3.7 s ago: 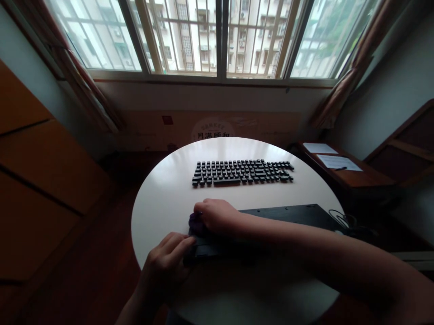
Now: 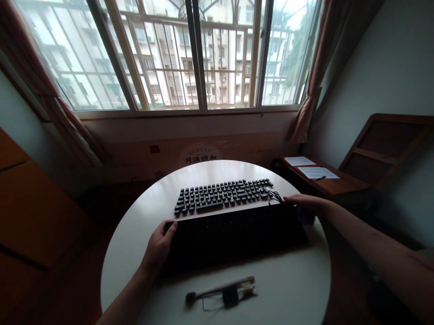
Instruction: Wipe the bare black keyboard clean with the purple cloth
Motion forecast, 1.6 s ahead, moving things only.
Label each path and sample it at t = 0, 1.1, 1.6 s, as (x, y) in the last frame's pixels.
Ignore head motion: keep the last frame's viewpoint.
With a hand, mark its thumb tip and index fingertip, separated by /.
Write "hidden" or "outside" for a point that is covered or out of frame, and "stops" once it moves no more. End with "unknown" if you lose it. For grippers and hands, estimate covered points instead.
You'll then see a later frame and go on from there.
purple cloth: hidden (299, 210) (299, 253)
left hand: (179, 223)/(178, 226) (180, 228)/(180, 233) (182, 229)/(182, 234)

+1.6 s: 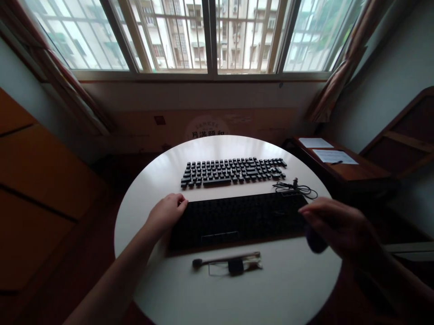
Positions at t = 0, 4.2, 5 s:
left hand: (187, 201)/(186, 205) (185, 165)/(189, 165) (185, 167)/(187, 166)
right hand: (305, 215)/(301, 215) (245, 190)/(245, 197) (247, 187)/(246, 193)

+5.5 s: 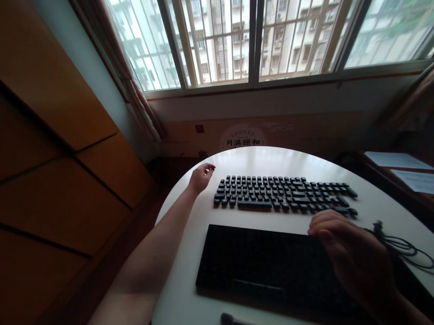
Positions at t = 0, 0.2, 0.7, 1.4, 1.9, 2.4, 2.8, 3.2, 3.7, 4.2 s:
black keycap: (212, 169) (221, 181) (210, 223) (212, 227) stops
left hand: (213, 170)/(216, 168) (218, 185)/(221, 183) (208, 224)/(210, 221) (212, 231)/(214, 232) (213, 232)/(214, 232) (214, 224)/(213, 222) (218, 189)/(217, 189) (225, 172)/(228, 174) unknown
right hand: (319, 231)/(314, 242) (315, 232)/(312, 242) (306, 234)/(307, 245) (297, 237)/(299, 248) (269, 252)/(267, 257) (268, 252)/(262, 253) (271, 248)/(264, 249) stops

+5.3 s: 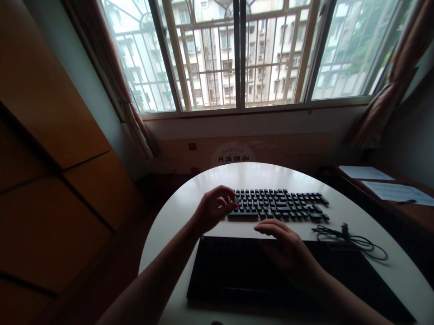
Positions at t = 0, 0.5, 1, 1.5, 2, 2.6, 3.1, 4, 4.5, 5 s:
black keycap: (234, 200) (253, 234) (241, 218) (221, 231) (216, 240) stops
black keycap: hidden hidden hidden hidden hidden hidden hidden (228, 194) (229, 193) (222, 186)
left hand: (236, 202)/(232, 196) (256, 243)/(251, 236) (244, 225)/(238, 222) (190, 185)/(203, 198) (189, 183)/(197, 200) (191, 184)/(198, 200) (191, 184)/(198, 200) (198, 187)/(196, 202) stops
right hand: (263, 242)/(254, 232) (258, 243)/(254, 238) (241, 224)/(242, 218) (223, 235)/(217, 227) (222, 243)/(212, 241) (221, 245)/(211, 241) (218, 248)/(210, 243) (231, 193)/(228, 192) (223, 191)/(224, 189) (217, 185)/(219, 183)

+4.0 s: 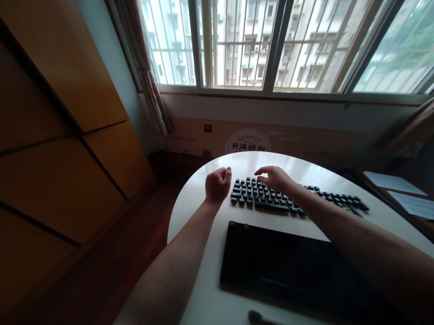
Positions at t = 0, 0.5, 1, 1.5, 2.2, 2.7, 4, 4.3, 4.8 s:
black keycap: (254, 180) (251, 179) (246, 171) (274, 197) (266, 207) (254, 222) (254, 224) stops
left hand: (228, 168)/(225, 182) (228, 168)/(224, 182) (230, 168)/(227, 181) (271, 204)/(275, 200) (270, 204)/(262, 206) (249, 172)/(248, 188) (243, 169)/(244, 187) stops
right hand: (258, 179)/(254, 178) (245, 176)/(246, 174) (242, 168)/(243, 167) (275, 200)/(275, 196) (266, 211)/(266, 211) (258, 226)/(255, 227) (258, 223)/(253, 220) (256, 225)/(252, 224) (255, 230)/(253, 231)

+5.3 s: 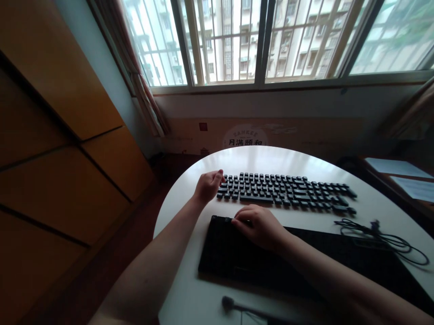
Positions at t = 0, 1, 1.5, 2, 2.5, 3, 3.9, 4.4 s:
black keycap: (242, 175) (242, 175) (240, 171) (238, 168) (242, 163) (242, 201) (242, 219) (240, 219)
left hand: (222, 170)/(225, 183) (236, 167)/(233, 164) (240, 169)/(237, 167) (237, 169)/(234, 166) (239, 165)/(237, 164) (242, 206)/(242, 203) (234, 222)/(240, 221) (235, 223)/(239, 222)
right hand: (234, 221)/(234, 227) (241, 219)/(226, 218) (239, 221)/(224, 215) (239, 222)/(225, 216) (247, 210)/(236, 209) (246, 206)/(240, 204) (250, 212)/(245, 209) (241, 218)/(248, 220)

